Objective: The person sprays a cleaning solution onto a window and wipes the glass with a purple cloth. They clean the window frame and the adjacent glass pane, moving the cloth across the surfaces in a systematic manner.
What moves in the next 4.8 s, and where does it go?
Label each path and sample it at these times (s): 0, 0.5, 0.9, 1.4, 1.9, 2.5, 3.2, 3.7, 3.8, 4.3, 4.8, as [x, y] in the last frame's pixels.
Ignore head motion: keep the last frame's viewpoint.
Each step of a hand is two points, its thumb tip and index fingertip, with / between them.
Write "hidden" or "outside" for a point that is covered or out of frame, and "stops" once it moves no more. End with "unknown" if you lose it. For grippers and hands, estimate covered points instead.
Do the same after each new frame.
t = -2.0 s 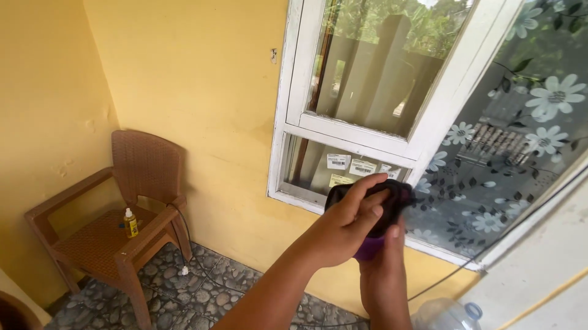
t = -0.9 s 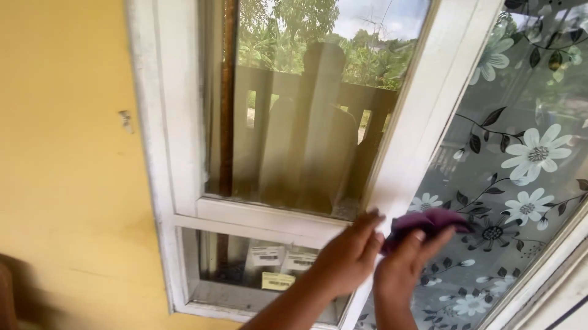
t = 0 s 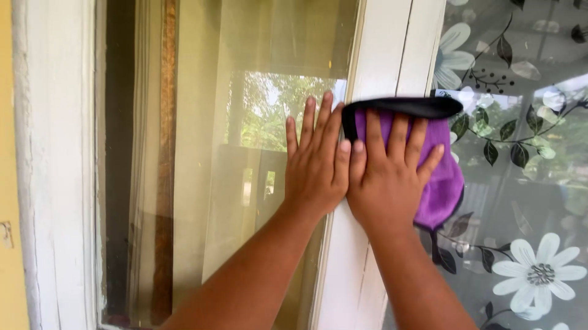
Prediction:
purple cloth with black trim: [404, 158] [420, 93] [424, 97] [432, 74] [428, 102] [431, 66] [432, 62] [426, 99] [423, 108] [433, 49] [430, 44]
left hand: [345, 142]/[339, 105] [351, 164]/[345, 122] [352, 162]/[343, 121] [339, 102]/[331, 97] [339, 106]/[339, 75] [336, 108]/[325, 114] [336, 106]/[323, 133] [326, 121]/[323, 131] [328, 118]/[322, 129] [326, 119]/[325, 114] [327, 123]/[329, 111]
right hand: [354, 147]/[373, 114] [373, 91]/[398, 49] [383, 102]/[397, 55] [378, 44]/[406, 4] [371, 80]/[398, 34] [378, 35]/outside [379, 34]/outside [374, 75]/[405, 29] [373, 85]/[403, 41] [384, 24]/outside [379, 15]/outside

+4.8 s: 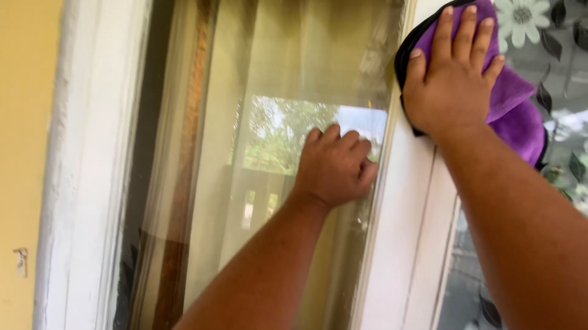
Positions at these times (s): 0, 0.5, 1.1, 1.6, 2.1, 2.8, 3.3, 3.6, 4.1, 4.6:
purple cloth with black trim: [471, 84] [466, 120] [528, 201] outside [580, 236] [577, 188] outside [542, 184] outside outside
left hand: [362, 159]/[363, 147] [356, 156]/[357, 145] [358, 175]/[356, 171] [361, 176]/[356, 167] [357, 177]/[353, 168] [395, 214]/[398, 173] [392, 214]/[398, 174] stops
right hand: [419, 54]/[451, 12] [409, 92]/[442, 50] [478, 169]/[502, 133] outside [520, 211]/[536, 171] [529, 157]/[563, 123] [539, 208]/[562, 167] [475, 159]/[495, 117] outside [576, 166]/outside

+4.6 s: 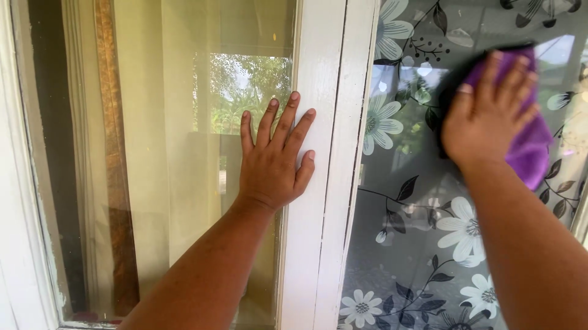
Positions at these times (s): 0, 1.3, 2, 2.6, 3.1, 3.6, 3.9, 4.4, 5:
purple cloth with black trim: [498, 115] [433, 122] [455, 131] [441, 164] [265, 175] [217, 203] [172, 193] [172, 204] [161, 206]
left hand: [308, 151]/[309, 110] [308, 153]/[310, 110] [309, 152]/[310, 110] [305, 150]/[308, 110] [195, 176]/[195, 137] [139, 189]/[144, 168] [99, 200]/[98, 157] [105, 200]/[108, 163] [110, 222]/[93, 166]
right hand: [467, 88]/[502, 56] [380, 112]/[386, 68] [401, 117]/[416, 75] [371, 152]/[424, 106] [209, 176]/[211, 129] [182, 200]/[182, 163] [131, 196]/[132, 159] [133, 203]/[130, 165] [118, 213]/[105, 176]

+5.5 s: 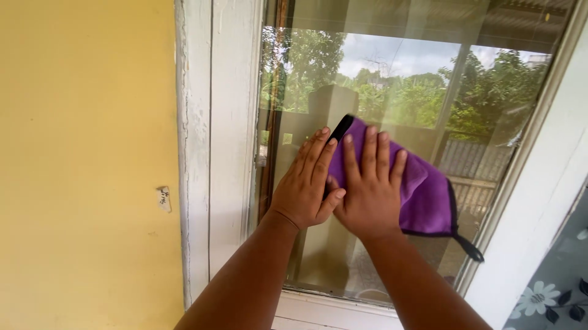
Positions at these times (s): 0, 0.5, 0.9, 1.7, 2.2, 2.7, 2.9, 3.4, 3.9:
purple cloth with black trim: [390, 181] [385, 173] [394, 169] [383, 179] [437, 190] [367, 151] [401, 186] [426, 125] [456, 129]
left hand: [344, 188]/[335, 139] [346, 193]/[337, 141] [345, 192]/[341, 143] [347, 190]/[341, 142] [351, 188]/[349, 143] [348, 195]/[340, 142] [350, 192]/[346, 142] [346, 164]/[351, 139] [329, 96]/[331, 70]
right hand: [331, 176]/[348, 137] [328, 165]/[343, 124] [350, 150]/[376, 116] [331, 176]/[343, 137] [392, 186]/[387, 154] [325, 170]/[330, 140] [369, 198]/[363, 172] [377, 119]/[395, 77] [402, 150]/[399, 110]

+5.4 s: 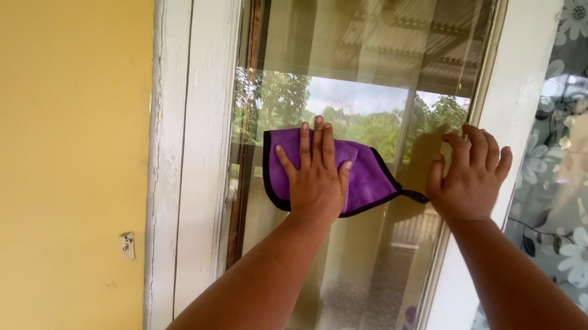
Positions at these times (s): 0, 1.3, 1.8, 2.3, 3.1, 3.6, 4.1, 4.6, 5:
purple cloth with black trim: [326, 172] [320, 185] [340, 156] [303, 104] [335, 140] [300, 111] [283, 168] [356, 173] [291, 95]
left hand: [348, 161]/[325, 125] [348, 199]/[343, 158] [369, 165]/[357, 124] [339, 98]/[308, 65] [367, 149]/[352, 110] [333, 109]/[307, 73] [314, 175]/[304, 134] [386, 183]/[383, 142] [329, 92]/[299, 57]
right hand: [442, 159]/[449, 139] [447, 168]/[443, 176] [446, 167]/[441, 181] [447, 164]/[441, 174] [446, 164]/[443, 176] [450, 180]/[440, 180] stops

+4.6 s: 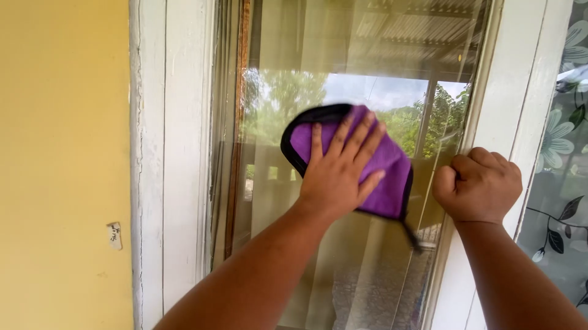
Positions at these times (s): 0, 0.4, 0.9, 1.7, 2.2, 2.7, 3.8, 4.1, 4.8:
purple cloth with black trim: [349, 160] [276, 78] [359, 180] [396, 127] [358, 127] [249, 106] [396, 127] [368, 59] [406, 118]
left hand: [384, 171]/[378, 124] [317, 73]/[282, 37] [381, 205]/[395, 159] [411, 161]/[438, 122] [390, 138]/[381, 90] [286, 92]/[247, 60] [429, 148]/[431, 97] [407, 73]/[394, 23] [442, 143]/[446, 90]
right hand: [458, 165]/[449, 168] [454, 165]/[448, 169] [465, 169]/[454, 171] [460, 174]/[454, 181] [449, 169]/[450, 173] [449, 172]/[449, 176] [463, 172]/[458, 173] [470, 173]/[459, 174] [462, 173]/[459, 177]

